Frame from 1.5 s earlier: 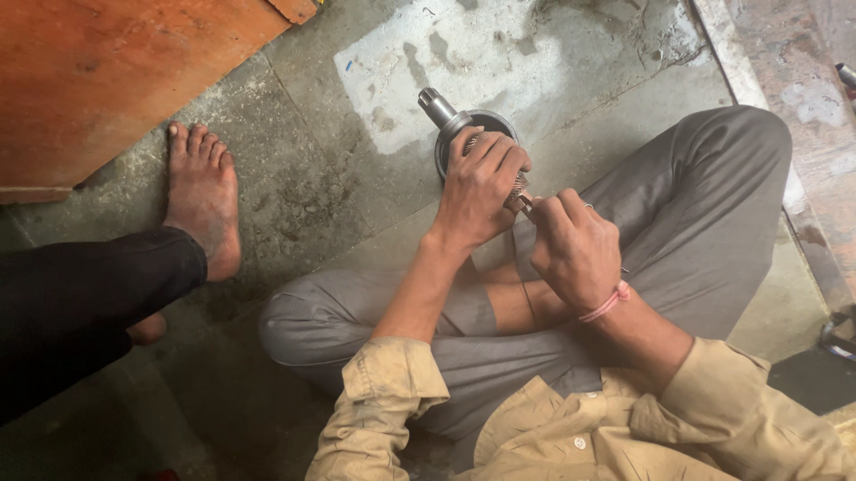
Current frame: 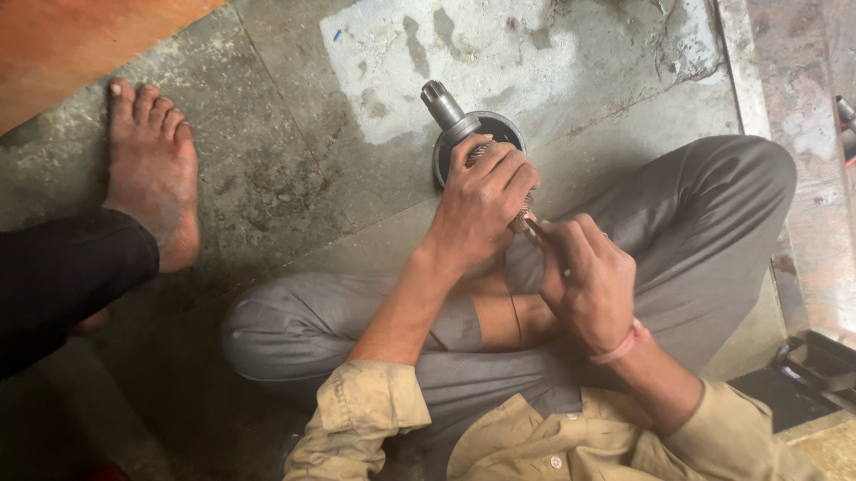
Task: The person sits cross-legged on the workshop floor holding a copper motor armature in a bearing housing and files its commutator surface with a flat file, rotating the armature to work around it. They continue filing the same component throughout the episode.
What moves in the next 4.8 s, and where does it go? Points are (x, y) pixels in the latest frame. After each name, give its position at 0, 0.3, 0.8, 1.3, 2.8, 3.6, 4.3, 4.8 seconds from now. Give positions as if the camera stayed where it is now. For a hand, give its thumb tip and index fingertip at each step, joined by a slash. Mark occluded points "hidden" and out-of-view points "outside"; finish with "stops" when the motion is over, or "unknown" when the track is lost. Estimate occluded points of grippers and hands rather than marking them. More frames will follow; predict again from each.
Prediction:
right hand: (548, 236)/(542, 229) (548, 235)/(545, 227) (554, 234)/(550, 225) (545, 230)/(541, 219) (558, 242)/(566, 235) (556, 231)/(565, 239) (552, 234)/(555, 234) (562, 241)/(563, 241)

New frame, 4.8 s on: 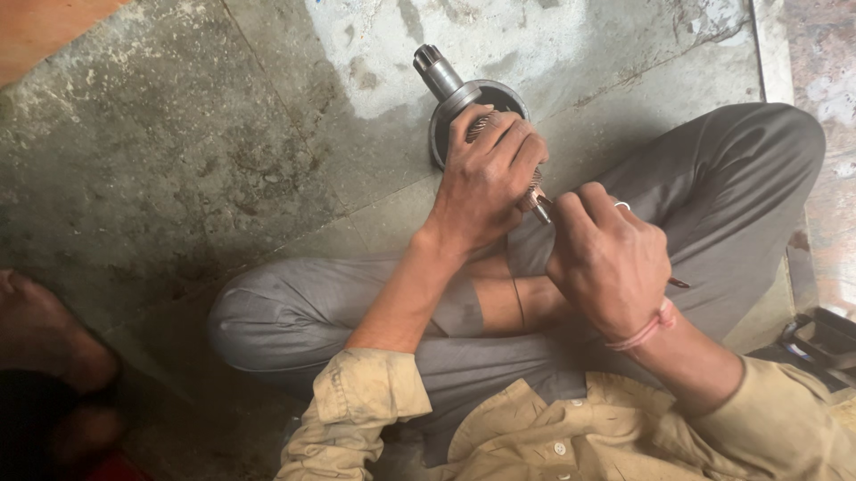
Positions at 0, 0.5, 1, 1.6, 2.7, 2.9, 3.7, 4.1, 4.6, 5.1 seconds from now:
thin red flat file: (550, 207) (550, 207) (549, 205) (552, 211) (561, 216) (558, 214) (549, 210) (552, 209) (548, 211) (568, 219)
right hand: (568, 223)/(570, 223) (565, 219)/(569, 221) (559, 217)/(566, 220) (563, 216)/(575, 224) (560, 217)/(565, 214) (557, 217)/(562, 214) (561, 219)/(565, 222) (552, 211)/(556, 214) (559, 225)/(566, 228) (578, 225)/(580, 214)

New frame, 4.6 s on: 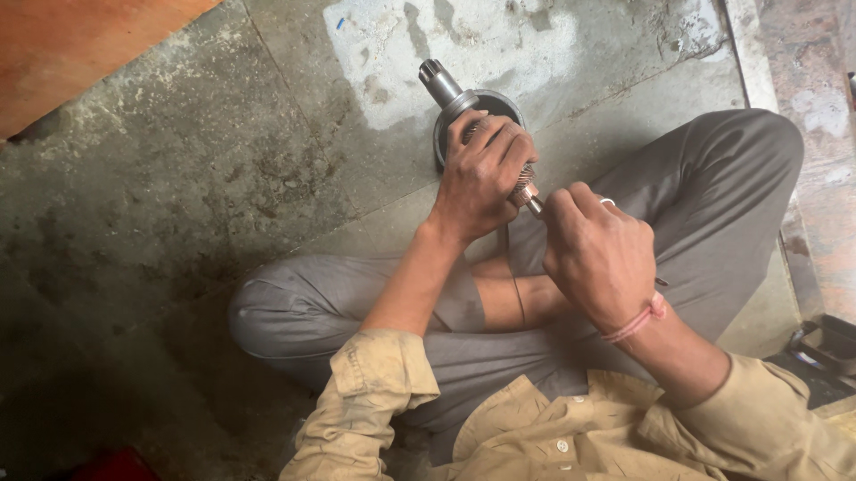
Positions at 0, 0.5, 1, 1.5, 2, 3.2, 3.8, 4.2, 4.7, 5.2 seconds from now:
thin red flat file: (542, 204) (560, 211) (548, 202) (538, 201) (541, 200) (572, 222) (639, 243) (590, 246) (581, 257) (584, 263)
left hand: (514, 176)/(527, 158) (526, 170)/(529, 158) (530, 167)/(532, 159) (524, 170)/(530, 157) (520, 171)/(529, 156) (524, 174)/(529, 154) (524, 175)/(530, 153) (526, 178)/(531, 152) (531, 174)/(529, 153) (529, 172)/(529, 153)
right hand: (553, 217)/(558, 219) (569, 217)/(571, 206) (556, 208)/(563, 210) (555, 217)/(554, 211) (549, 210)/(548, 199) (578, 227)/(581, 219) (619, 248)/(600, 219) (550, 227)/(559, 204) (556, 229)/(555, 214) (556, 225)/(552, 218)

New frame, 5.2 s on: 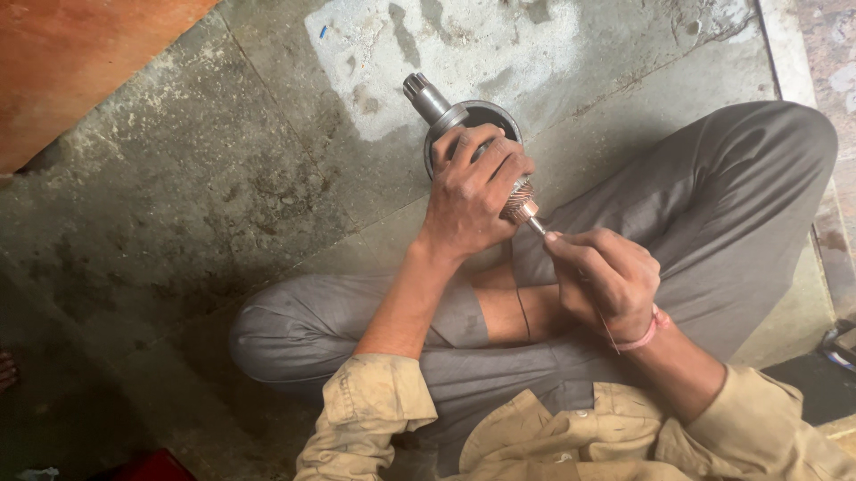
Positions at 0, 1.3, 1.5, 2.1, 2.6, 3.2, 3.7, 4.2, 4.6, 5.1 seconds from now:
thin red flat file: (586, 286) (592, 268) (583, 264) (590, 265) (583, 265) (584, 276) (577, 272) (609, 271) (616, 259) (608, 268)
right hand: (557, 243)/(551, 239) (556, 235)/(558, 229) (549, 231)/(553, 226) (551, 234)/(552, 226) (550, 228)/(550, 223) (549, 243)/(552, 237) (546, 239)/(550, 235) (561, 240)/(566, 228) stops

